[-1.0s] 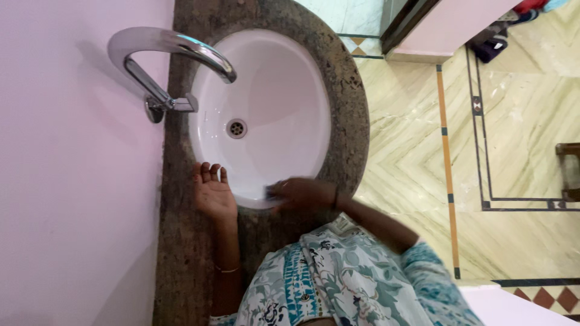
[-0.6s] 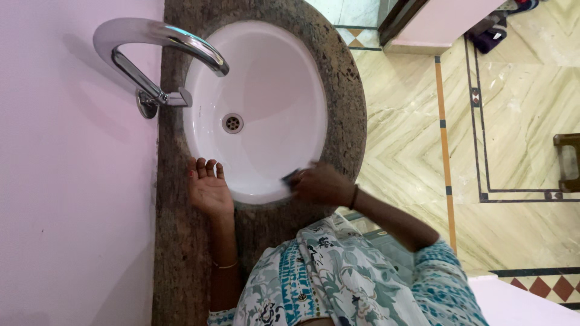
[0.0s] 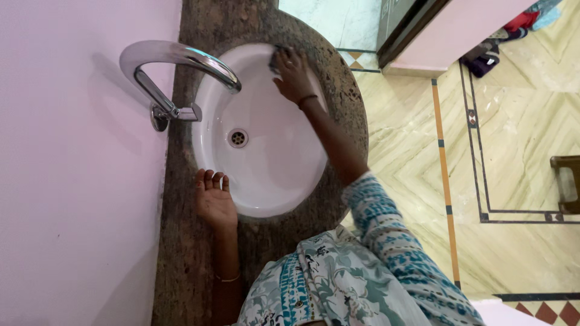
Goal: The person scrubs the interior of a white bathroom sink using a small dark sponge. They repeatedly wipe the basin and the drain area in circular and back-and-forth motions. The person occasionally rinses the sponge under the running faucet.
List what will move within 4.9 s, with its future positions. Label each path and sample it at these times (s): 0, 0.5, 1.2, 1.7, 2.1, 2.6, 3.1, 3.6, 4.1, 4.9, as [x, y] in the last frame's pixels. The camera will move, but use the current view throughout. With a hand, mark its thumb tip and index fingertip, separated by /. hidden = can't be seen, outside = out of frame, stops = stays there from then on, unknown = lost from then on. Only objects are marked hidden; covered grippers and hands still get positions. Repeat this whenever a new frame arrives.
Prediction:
small dark sponge: [276, 61] [202, 132] [316, 175] [312, 178] [301, 131] [249, 174] [271, 133] [287, 180] [255, 91] [298, 172]
left hand: [199, 185]/[203, 171] [205, 186]/[206, 180] [223, 179]/[223, 177] [318, 202]/[306, 172] [323, 149]/[310, 132] [274, 192]/[261, 187] [298, 156]/[282, 136] [275, 203]/[289, 192] [283, 118]/[267, 97] [311, 195]/[307, 172]
right hand: [274, 80]/[277, 54] [224, 141]/[210, 135] [315, 186]/[312, 186] [325, 181]/[319, 168] [336, 156]/[339, 141] [337, 156]/[338, 143] [335, 156]/[341, 139] [331, 155]/[345, 135] [332, 155]/[344, 134] [326, 162]/[331, 141]

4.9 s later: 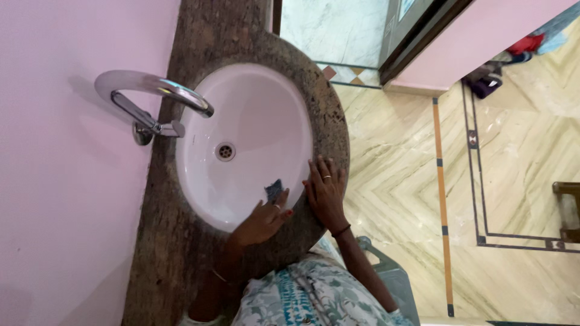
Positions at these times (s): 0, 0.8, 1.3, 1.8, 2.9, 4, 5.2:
small dark sponge: [275, 190] [291, 156] [283, 189] [284, 135] [292, 130] [288, 119] [274, 135]
left hand: [285, 214]/[284, 191] [258, 217]/[254, 211] [279, 200]/[273, 195] [286, 185]/[272, 207] [299, 165]/[308, 198] [300, 151]/[315, 177] [304, 144]/[316, 174]
right hand: [303, 182]/[309, 162] [293, 158]/[295, 157] [292, 189]/[289, 184] [297, 133]/[288, 134] [304, 113]/[291, 127] [298, 103]/[286, 119] [284, 119]/[277, 127]

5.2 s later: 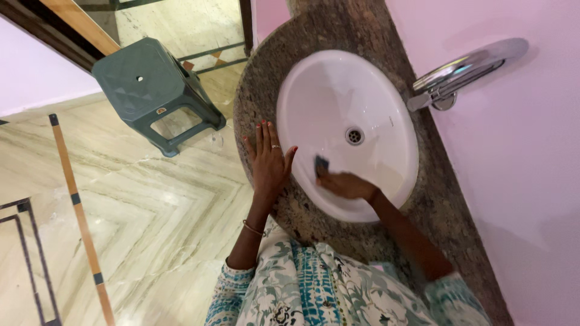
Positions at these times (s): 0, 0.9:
small dark sponge: [321, 166] [323, 114]
right hand: [320, 182]/[320, 180] [314, 136]/[318, 121]

